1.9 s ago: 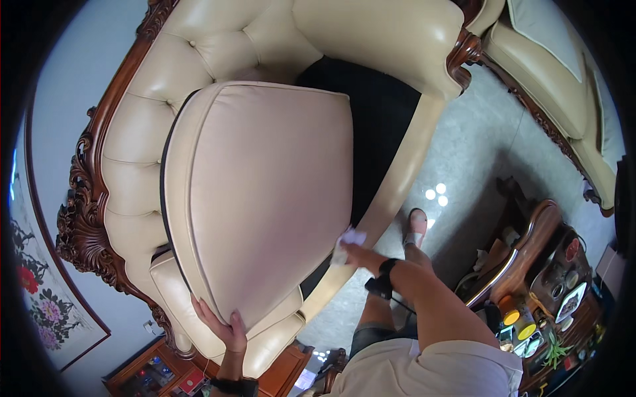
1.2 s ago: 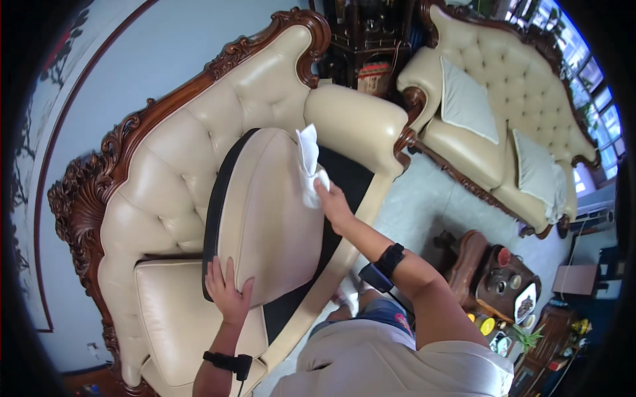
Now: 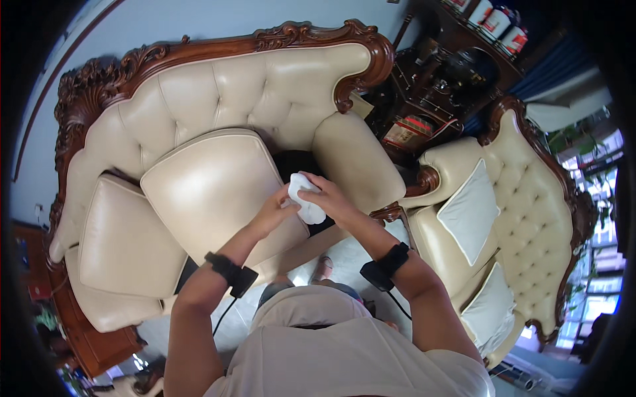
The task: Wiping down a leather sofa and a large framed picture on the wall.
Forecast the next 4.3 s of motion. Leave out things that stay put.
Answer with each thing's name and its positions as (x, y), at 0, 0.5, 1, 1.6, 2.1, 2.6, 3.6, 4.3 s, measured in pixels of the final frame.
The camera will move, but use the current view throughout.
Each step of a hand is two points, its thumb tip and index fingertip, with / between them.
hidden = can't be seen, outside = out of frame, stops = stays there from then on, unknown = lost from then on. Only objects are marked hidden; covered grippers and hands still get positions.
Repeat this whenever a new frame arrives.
white cleaning cloth: (306, 198) (329, 195) (322, 197) (344, 160) (340, 137) (349, 139) (342, 165) (346, 206)
left hand: (297, 204)/(298, 185) (311, 206)/(314, 201) (303, 206)/(305, 202) (357, 155)/(339, 149) (354, 143)/(352, 145) (351, 135)/(341, 123) (348, 161)/(336, 157) (353, 197)/(351, 195)
right hand: (300, 194)/(300, 177) (341, 182)/(340, 164) (353, 174)/(350, 164) (377, 164)/(376, 156) (378, 151)/(379, 141) stops

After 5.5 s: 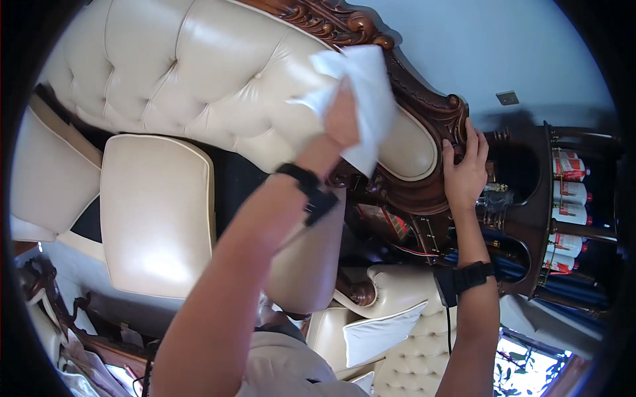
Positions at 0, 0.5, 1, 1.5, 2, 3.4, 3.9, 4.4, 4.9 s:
white cleaning cloth: (356, 99) (169, 19) (417, 172) (303, 146) (299, 96) (342, 36) (417, 107) (329, 70) (120, 75)
left hand: (367, 113)/(356, 85) (199, 24)/outside (451, 198)/(452, 159) (332, 152)/(324, 138) (332, 105)/(319, 85) (389, 46)/(384, 43) (448, 123)/(457, 116) (318, 85)/(322, 64) (136, 51)/(123, 58)
right hand: (448, 142)/(470, 121) (444, 141)/(469, 119) (449, 143)/(471, 125) (443, 132)/(466, 116) (442, 134)/(463, 117) (449, 149)/(470, 130) (457, 146)/(484, 132) (466, 146)/(479, 131) (462, 144)/(475, 132)

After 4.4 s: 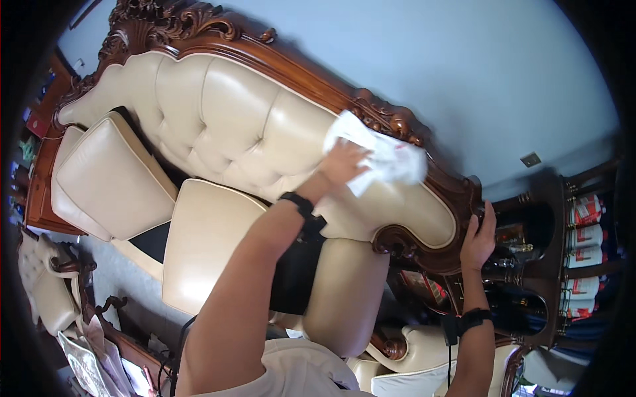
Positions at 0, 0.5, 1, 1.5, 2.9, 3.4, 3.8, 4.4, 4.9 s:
white cleaning cloth: (376, 157) (205, 132) (339, 216) (347, 240) (377, 271) (362, 329) (352, 319) (331, 287) (251, 248)
cream leather seat cushion: (207, 243) (207, 243) (207, 243) (207, 243) (207, 243) (207, 243) (207, 243) (207, 243) (179, 278)
left hand: (368, 169)/(371, 151) (221, 116)/(207, 117) (364, 218)/(352, 205) (364, 242)/(363, 241) (376, 299)/(382, 282) (359, 345)/(368, 335) (340, 342)/(334, 320) (216, 312)/(205, 307) (182, 301)/(166, 297)
right hand: (477, 215)/(488, 201) (475, 214)/(486, 202) (484, 222)/(495, 211) (478, 214)/(488, 202) (470, 204)/(486, 193) (376, 318)/(376, 301) (341, 328)/(346, 309) (326, 289)/(326, 286) (257, 248)/(257, 240)

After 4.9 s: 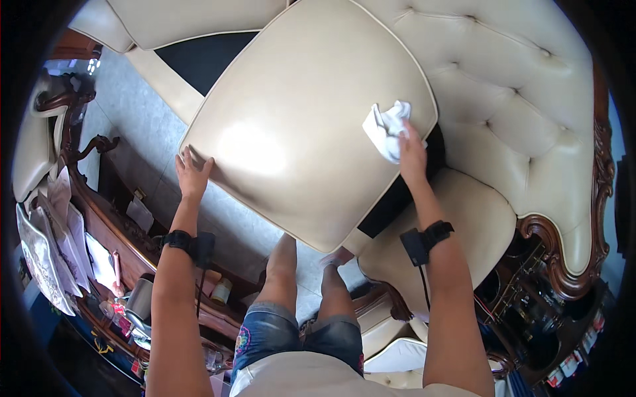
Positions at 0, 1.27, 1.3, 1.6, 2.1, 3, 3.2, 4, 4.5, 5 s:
white cleaning cloth: (388, 129) (440, 137) (439, 140) hidden hidden hidden (573, 243) (537, 181) (524, 85) hidden
cream leather seat cushion: (303, 124) (309, 132) (312, 133) (319, 135) (322, 134) (447, 97) (464, 100) (473, 81) stops
left hand: (211, 161)/(186, 147) (196, 135)/(180, 133) (194, 129)/(181, 126) (232, 65)/(226, 70) (231, 55)/(225, 65) (275, 36)/(281, 47) (361, 21)/(359, 8) (129, 254)/(134, 217) (53, 250)/(62, 202) unknown
right hand: (400, 135)/(402, 124) (432, 138)/(426, 139) (428, 141)/(420, 143) (418, 147)/(407, 146) (423, 144)/(409, 139) (547, 225)/(541, 208) (582, 238)/(578, 217) (545, 179)/(556, 169) (564, 65)/(539, 28) unknown

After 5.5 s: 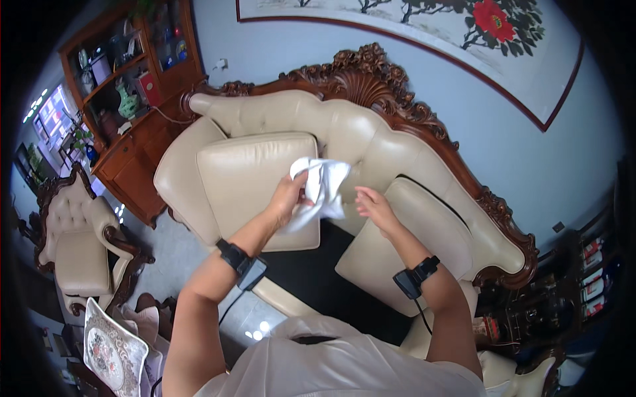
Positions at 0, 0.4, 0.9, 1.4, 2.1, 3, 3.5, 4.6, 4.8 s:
white cleaning cloth: (318, 191) (323, 185) (301, 160) (314, 141) (331, 92) (374, 94) (343, 108) (295, 91) (320, 105)
left hand: (308, 172)/(315, 176) (323, 160)/(330, 168) (296, 144)/(303, 151) (314, 130)/(317, 126) (324, 93)/(328, 85) (376, 97)/(379, 93) (351, 118)/(353, 108) (302, 94)/(301, 90) (330, 110)/(332, 104)
right hand: (360, 192)/(357, 187) (343, 165)/(317, 167) (308, 151)/(303, 152) (372, 148)/(380, 144) (418, 128)/(439, 111) (421, 125)/(437, 109) stops

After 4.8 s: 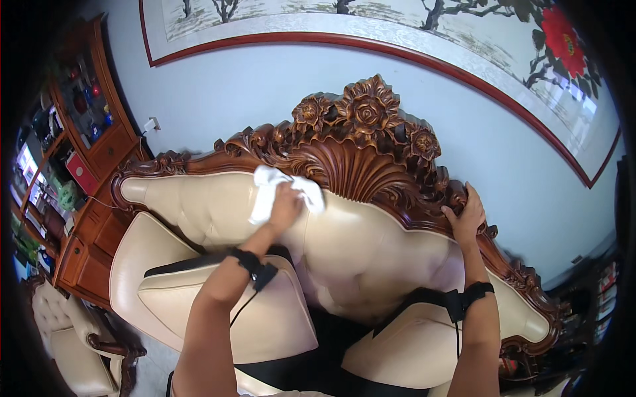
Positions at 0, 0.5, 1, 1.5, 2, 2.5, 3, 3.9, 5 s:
white cleaning cloth: (283, 194) (338, 109) (324, 125) (385, 113) (403, 186) (356, 231) (279, 206) (246, 371) (300, 350)
left hand: (300, 199)/(301, 190) (346, 98)/(336, 81) (340, 130)/(340, 118) (433, 140)/(423, 129) (418, 199)/(424, 179) (365, 225)/(365, 216) (278, 220)/(274, 213) (243, 355)/(249, 350) (276, 343)/(287, 331)
right hand: (446, 208)/(470, 184) (442, 207)/(467, 182) (443, 210)/(468, 186) (442, 208)/(468, 184) (440, 204)/(462, 179) (442, 207)/(467, 184) (445, 202)/(469, 179) (311, 368)/(308, 334) (317, 369)/(314, 353)

